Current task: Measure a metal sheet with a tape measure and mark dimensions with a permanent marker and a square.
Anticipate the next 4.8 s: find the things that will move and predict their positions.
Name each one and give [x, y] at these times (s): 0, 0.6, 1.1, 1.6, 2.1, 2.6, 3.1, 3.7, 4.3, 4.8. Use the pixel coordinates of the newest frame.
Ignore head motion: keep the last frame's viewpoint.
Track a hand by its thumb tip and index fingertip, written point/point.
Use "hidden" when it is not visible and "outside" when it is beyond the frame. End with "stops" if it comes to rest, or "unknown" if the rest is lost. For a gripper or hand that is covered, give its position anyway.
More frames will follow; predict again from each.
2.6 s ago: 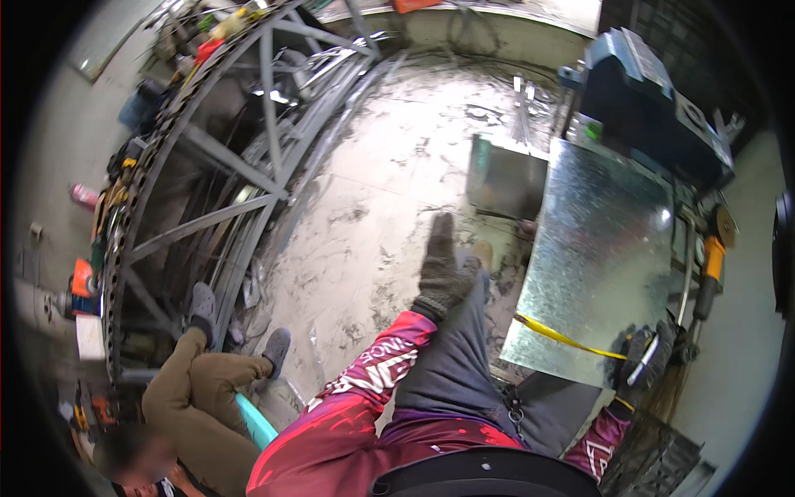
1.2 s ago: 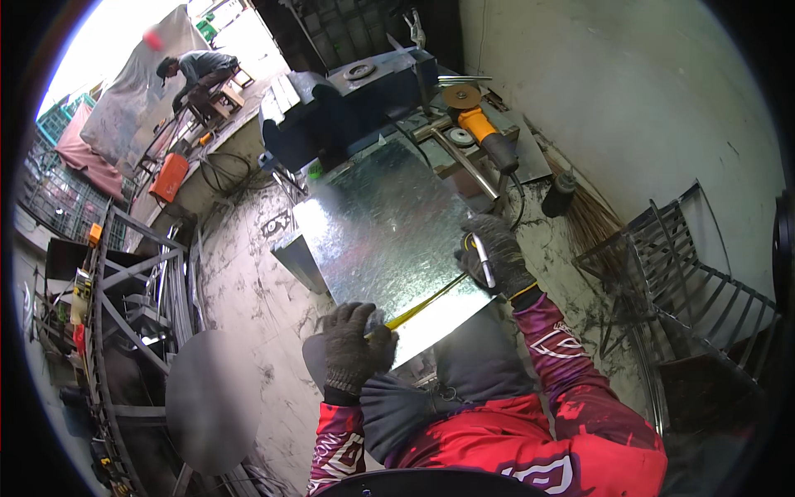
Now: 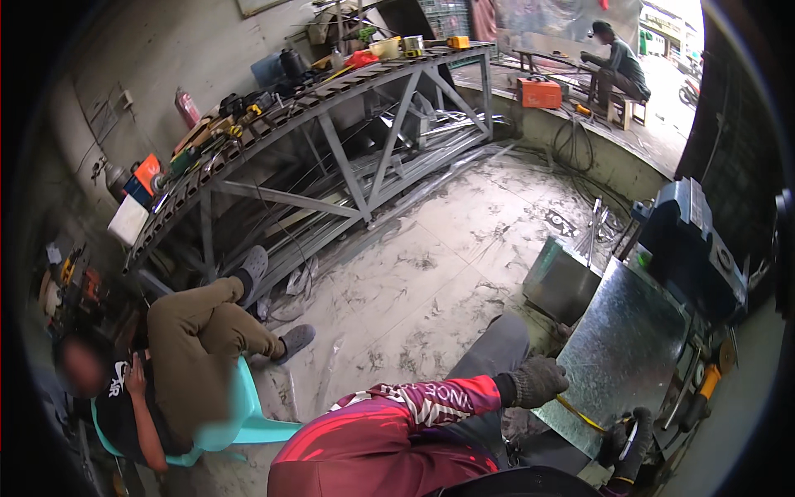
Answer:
galvanized metal sheet: [621, 354] [621, 354] [621, 354] [607, 361] [535, 353] [524, 333] [576, 345] [568, 347] [558, 356] [550, 360]
black and yellow tape measure: [611, 437] [609, 435] [625, 431] [597, 440] [619, 487] [613, 468] [641, 444] [629, 432] [676, 377] [706, 329]
white permanent marker: [629, 440] [634, 436] [634, 433] [618, 456] outside [623, 486] [654, 461] [644, 448] [663, 341] [629, 374]
left hand: [551, 392]/[551, 387] [554, 390]/[555, 386] [563, 379]/[565, 373] [561, 353]/[561, 346] [450, 336]/[456, 333] [440, 316]/[442, 312] [503, 342]/[507, 337] [476, 369]/[474, 366] [475, 352]/[471, 357] [473, 352]/[473, 355]
right hand: [624, 428]/[637, 412] [646, 398]/[639, 401] [626, 394]/[628, 392] [628, 426]/[635, 423] [633, 482]/[643, 481] [632, 461]/[638, 456] [652, 436]/[657, 432] [639, 419]/[641, 418] [670, 330]/[671, 327] [635, 362]/[644, 351]

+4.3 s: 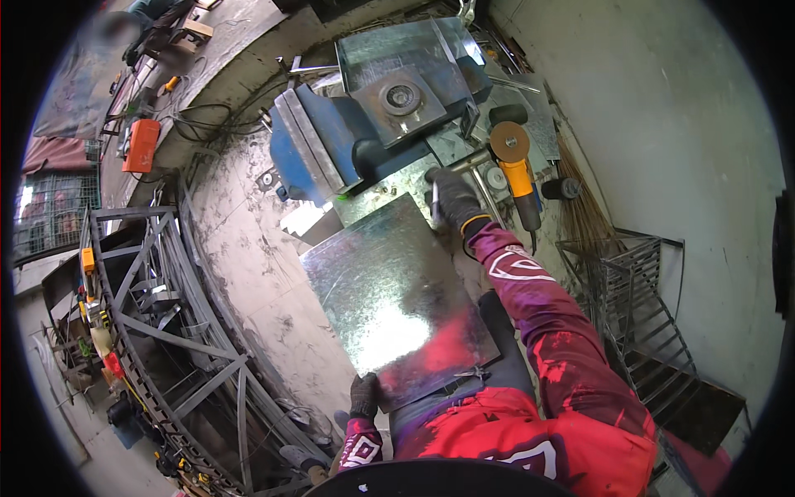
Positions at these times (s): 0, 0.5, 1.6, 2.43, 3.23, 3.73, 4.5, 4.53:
galvanized metal sheet: [395, 298] [397, 295] [300, 249] [350, 159] [346, 192] [406, 313] [443, 338] [443, 338]
black and yellow tape measure: [474, 250] [457, 195] stops
white permanent marker: [435, 203] [443, 261] [406, 281] [431, 160] [579, 97] [687, 241] [561, 331] [559, 332]
metal try square: [471, 114] [471, 114] [471, 114] [471, 114] [539, 92] [647, 210] [511, 318] [510, 318]
left hand: [373, 374]/[375, 374] [372, 366]/[374, 362] [301, 354]/[309, 341] [286, 238]/[292, 236] [315, 272]/[314, 257] [386, 386]/[379, 373] [426, 386]/[427, 379] [426, 388]/[426, 381]
right hand: [430, 188]/[428, 178] [435, 244]/[432, 229] [382, 269]/[391, 248] [413, 153]/[425, 124] [546, 87]/[549, 82] [663, 212]/[668, 193] [528, 319]/[535, 314] [524, 320]/[532, 314]

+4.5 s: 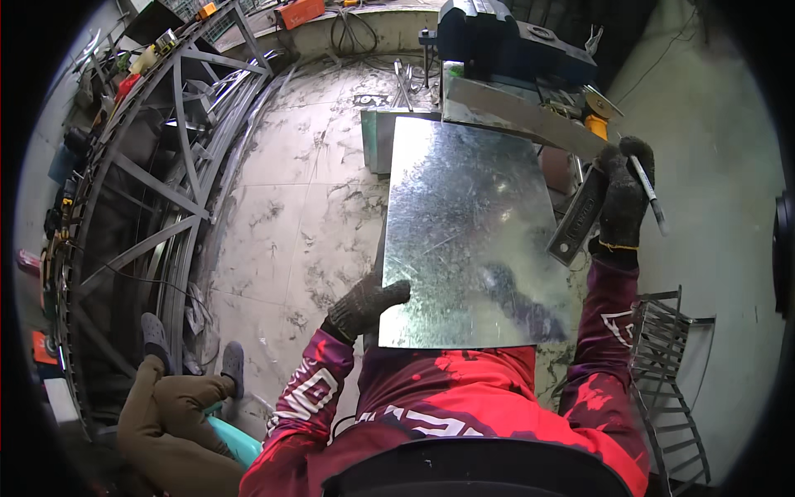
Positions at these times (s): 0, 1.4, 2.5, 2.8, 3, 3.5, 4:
galvanized metal sheet: [470, 236] [478, 218] [475, 207] [478, 205] [478, 215] [494, 198] [494, 186]
white permanent marker: [647, 189] [587, 178] [467, 134] [463, 142] [471, 146] [474, 136] [466, 111]
metal try square: [591, 162] [403, 97] [436, 102] [435, 104] [442, 114] [447, 103] [434, 81]
left hand: [409, 284]/[409, 288] [370, 108]/[373, 116] [395, 93]/[389, 91] [422, 105]/[435, 101] [417, 116]/[431, 115] [424, 104]/[432, 99] [413, 77]/[419, 76]
right hand: [611, 151]/[620, 139] [569, 142]/[576, 136] [448, 132]/[467, 117] [443, 136]/[461, 115] [447, 141]/[467, 121] [452, 129]/[466, 111] [444, 103]/[459, 86]

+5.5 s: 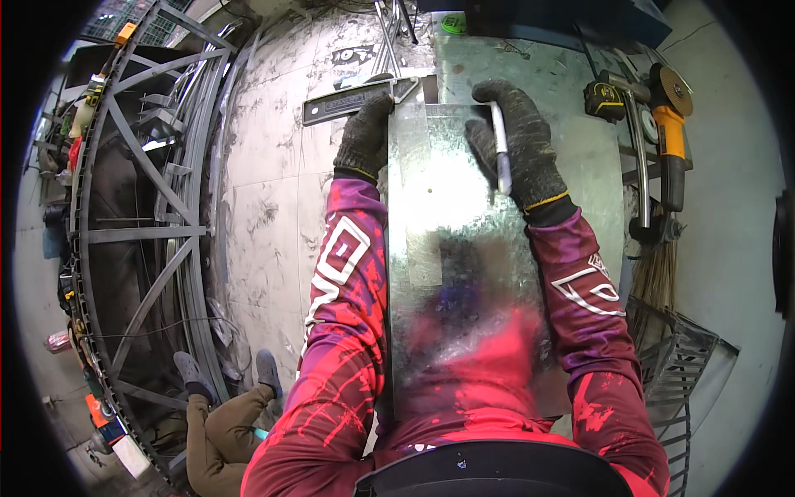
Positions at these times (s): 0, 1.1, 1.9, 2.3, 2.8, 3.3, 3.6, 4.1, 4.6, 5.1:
white permanent marker: [501, 147] [480, 163] [482, 161] [488, 160] [487, 161] [488, 161] [498, 167] stops
metal try square: [404, 102] [419, 99] stops
left hand: [383, 96]/[396, 94] [408, 107]/[412, 110] [415, 113]/[420, 112] stops
right hand: [475, 124]/[481, 93] [451, 152]/[466, 103] [462, 144]/[474, 99] [469, 140]/[477, 101] [468, 141]/[475, 102] [474, 138]/[480, 99] [492, 133]/[491, 104] [493, 130]/[487, 104] [486, 134]/[481, 106] [487, 133]/[490, 99]

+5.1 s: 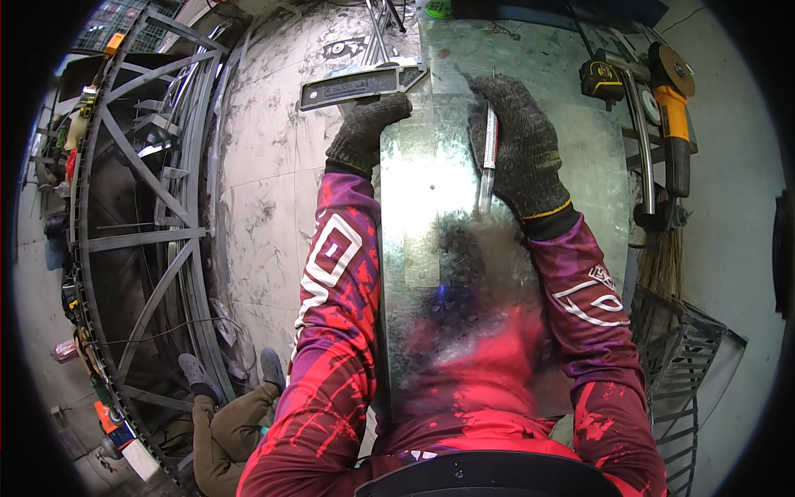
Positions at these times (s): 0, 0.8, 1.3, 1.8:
white permanent marker: [488, 155] [490, 155] [489, 153] [472, 253]
right hand: [476, 119]/[477, 84] [477, 116]/[477, 82] [477, 117]/[476, 84] [450, 239]/[462, 174]

